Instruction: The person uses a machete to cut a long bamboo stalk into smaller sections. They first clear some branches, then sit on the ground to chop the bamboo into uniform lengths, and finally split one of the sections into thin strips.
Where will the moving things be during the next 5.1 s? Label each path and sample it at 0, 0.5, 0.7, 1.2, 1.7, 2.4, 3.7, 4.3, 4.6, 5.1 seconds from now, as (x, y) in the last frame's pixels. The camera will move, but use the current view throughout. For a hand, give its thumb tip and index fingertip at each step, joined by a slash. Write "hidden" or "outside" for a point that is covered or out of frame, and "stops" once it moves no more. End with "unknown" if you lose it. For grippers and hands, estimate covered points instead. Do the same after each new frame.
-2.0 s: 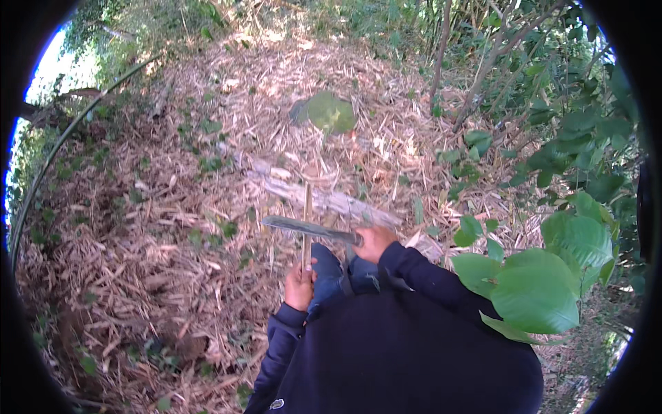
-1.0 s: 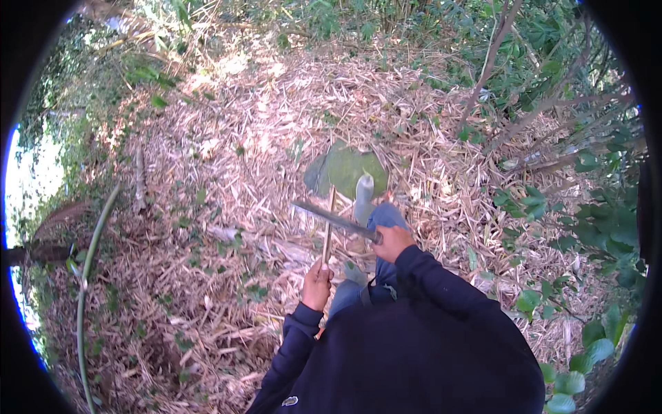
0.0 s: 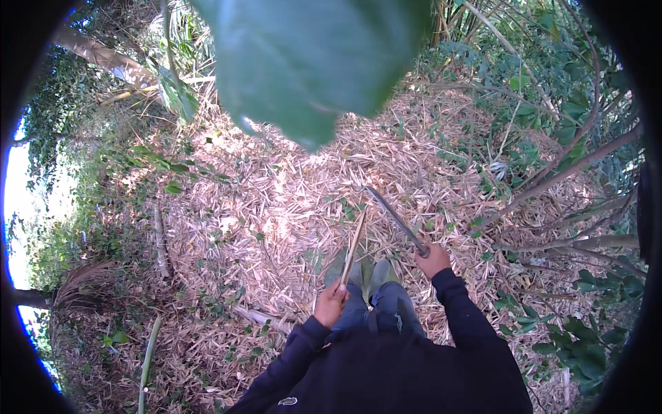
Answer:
machete: (399, 223) (428, 279) (422, 294) (408, 271) (386, 252) (343, 257) (347, 233) (350, 252) (349, 256) (340, 256)
split bamboo strip: (353, 252) (329, 226) (321, 229) (324, 228) (328, 246) (340, 287) (332, 234) (337, 257) (341, 249) (333, 236)
left hand: (344, 286)/(347, 290) (321, 262)/(327, 265) (314, 259)/(321, 266) (316, 259)/(321, 260) (318, 267)/(321, 272) (328, 287)/(329, 284) (329, 257)/(336, 262) (328, 276)/(335, 278) (326, 275)/(334, 277) (321, 266)/(328, 268)
right hand: (415, 256)/(421, 253) (423, 292)/(431, 294) (423, 299)/(430, 300) (405, 288)/(414, 291) (392, 283)/(402, 281) (357, 288)/(371, 283) (356, 270)/(368, 265) (371, 278)/(380, 273) (374, 282)/(381, 277) (370, 278)/(377, 274)

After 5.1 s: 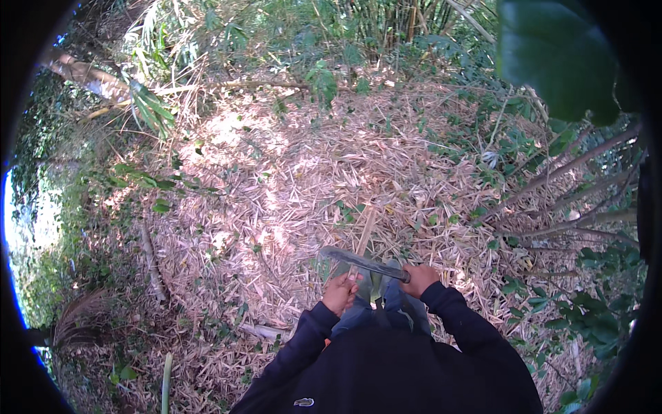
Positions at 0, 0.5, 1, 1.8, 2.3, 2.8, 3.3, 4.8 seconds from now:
machete: (367, 265) (373, 275) (386, 262) (373, 274) (368, 277) (396, 250) (432, 273) (471, 242)
split bamboo strip: (362, 246) (371, 252) (373, 251) (362, 249) (367, 248) (386, 242) (442, 257) (446, 246)
left hand: (353, 279)/(361, 280) (356, 288)/(364, 287) (364, 283)/(372, 281) (357, 281)/(365, 279) (356, 283)/(365, 282) (376, 271)/(383, 271) (418, 283)/(425, 286) (425, 277)/(432, 278)
right hand: (402, 284)/(408, 278) (409, 284)/(415, 276) (411, 286)/(416, 282) (404, 288)/(409, 282) (407, 279)/(414, 273) (421, 278)/(428, 276) (460, 289)/(465, 287) (475, 268)/(478, 270)

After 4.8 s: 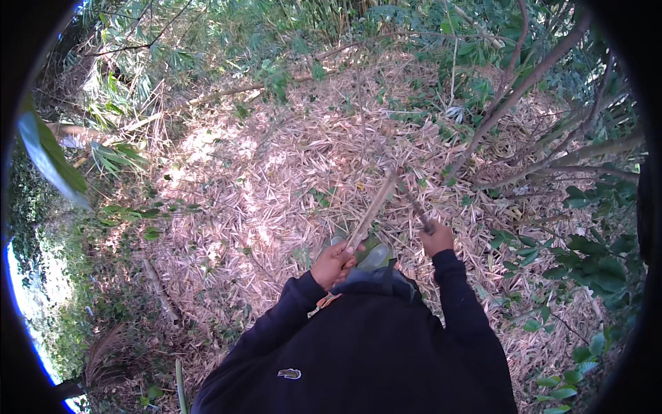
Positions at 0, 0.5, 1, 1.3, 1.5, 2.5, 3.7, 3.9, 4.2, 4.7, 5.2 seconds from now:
machete: (414, 205) (383, 214) (373, 222) (362, 237) (424, 194) (347, 245) (408, 214) (344, 241) (317, 232) (324, 247) (322, 248)
split bamboo strip: (369, 215) (368, 213) (369, 215) (367, 212) (372, 220) (372, 217) (328, 233) (336, 225) (308, 230) (314, 227) (318, 230)
left hand: (351, 250)/(361, 250) (349, 246)/(361, 245) (347, 251)/(358, 250) (345, 247)/(356, 246) (348, 255)/(360, 255) (356, 251)/(362, 251) (332, 260)/(340, 257) (333, 255)/(340, 252) (309, 263)/(320, 259) stops
right hand: (423, 231)/(428, 232) (412, 235)/(417, 231) (402, 245)/(408, 241) (400, 256)/(408, 248) (426, 237)/(432, 233) (394, 260)/(399, 252) (415, 232)/(419, 227) (378, 251)/(382, 244) (362, 242)/(367, 234) (370, 253)/(374, 243) (367, 251)/(372, 241)

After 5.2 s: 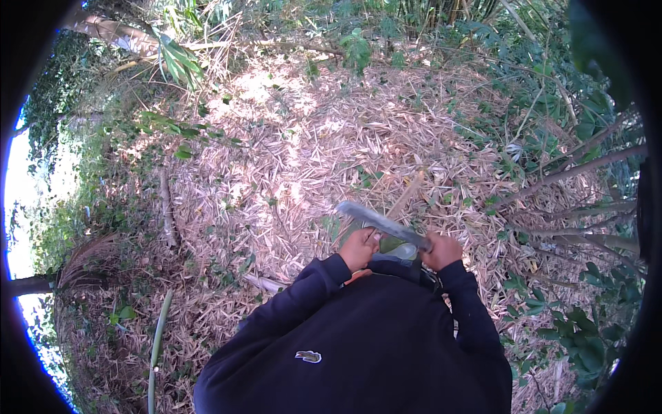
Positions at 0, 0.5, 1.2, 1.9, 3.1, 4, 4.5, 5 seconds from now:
machete: (386, 226) (417, 188) (371, 225) (394, 225) (422, 225) (407, 221) (440, 207) (472, 193)
split bamboo strip: (397, 207) (380, 213) (387, 205) (414, 216) (430, 217) (420, 208) (378, 219) (421, 227)
left hand: (376, 237)/(384, 238) (357, 245)/(364, 245) (364, 234)/(368, 238) (386, 246)/(383, 256) (405, 245)/(406, 250) (402, 239)/(408, 241) (363, 254)/(371, 252) (393, 254)/(404, 254)
right hand: (428, 245)/(435, 237) (431, 223)/(439, 217) (407, 242)/(415, 237) (430, 255)/(435, 249) (448, 250)/(453, 245) (438, 244)/(446, 238) (494, 237)/(498, 234) (467, 236)/(472, 235)

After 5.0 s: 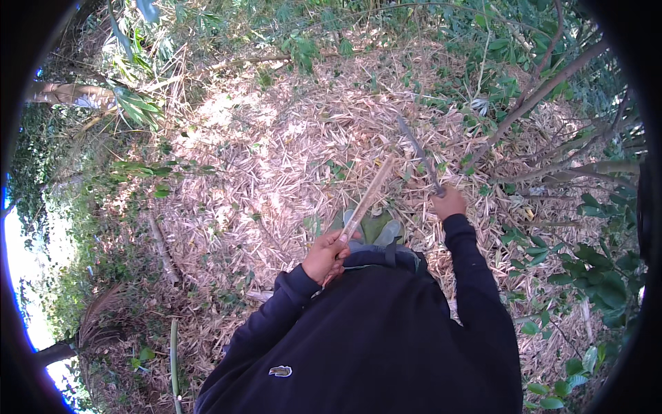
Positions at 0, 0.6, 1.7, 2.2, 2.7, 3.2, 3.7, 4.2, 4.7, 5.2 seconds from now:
machete: (421, 155) (360, 206) (398, 173) (387, 192) (370, 214) (354, 227) (384, 189) (418, 162) (352, 214) (375, 182)
split bamboo strip: (365, 203) (348, 195) (362, 200) (374, 200) (380, 198) (378, 200) (383, 201) (378, 193) (370, 183) (353, 207)
left hand: (343, 236)/(355, 233) (335, 231)/(346, 227) (343, 241)/(354, 241) (358, 238)/(368, 242) (365, 240)/(373, 246) (367, 242)/(370, 234) (369, 243)/(373, 236) (359, 240)/(366, 228) (354, 220)/(358, 240) (348, 228)/(362, 234)
right hand: (428, 199)/(434, 198) (404, 225)/(409, 217) (413, 208)/(418, 203) (420, 220)/(428, 213) (419, 230)/(425, 223) (412, 235)/(418, 228) (419, 221)/(428, 217) (432, 207)/(439, 206) (398, 232)/(405, 225) (408, 204)/(413, 198)

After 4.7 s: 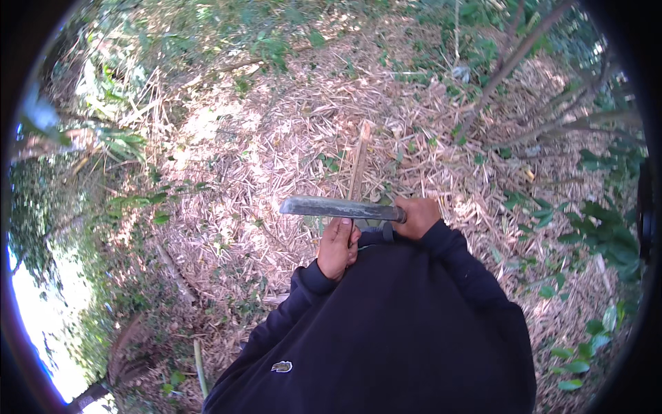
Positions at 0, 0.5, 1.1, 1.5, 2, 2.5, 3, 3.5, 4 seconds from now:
machete: (345, 210) (365, 173) (304, 183) (295, 199) (283, 221) (301, 208) (312, 210) (311, 229) (300, 162)
split bamboo strip: (357, 178) (344, 204) (303, 247) (284, 274) (292, 261) (289, 231) (297, 226) (288, 221) (293, 224)
left hand: (347, 218)/(353, 237) (343, 225)/(358, 230) (313, 264)/(326, 262) (308, 294)/(316, 289) (300, 276)/(315, 270) (305, 259)/(322, 257) (305, 255)/(319, 254) stops
right hand: (395, 221)/(401, 213) (402, 190)/(406, 184) (338, 182)/(343, 174) (298, 196)/(296, 186) (328, 218)/(327, 211) (337, 196)/(339, 188) (349, 189)/(350, 181) (350, 217)/(355, 208) (345, 180)/(353, 174)

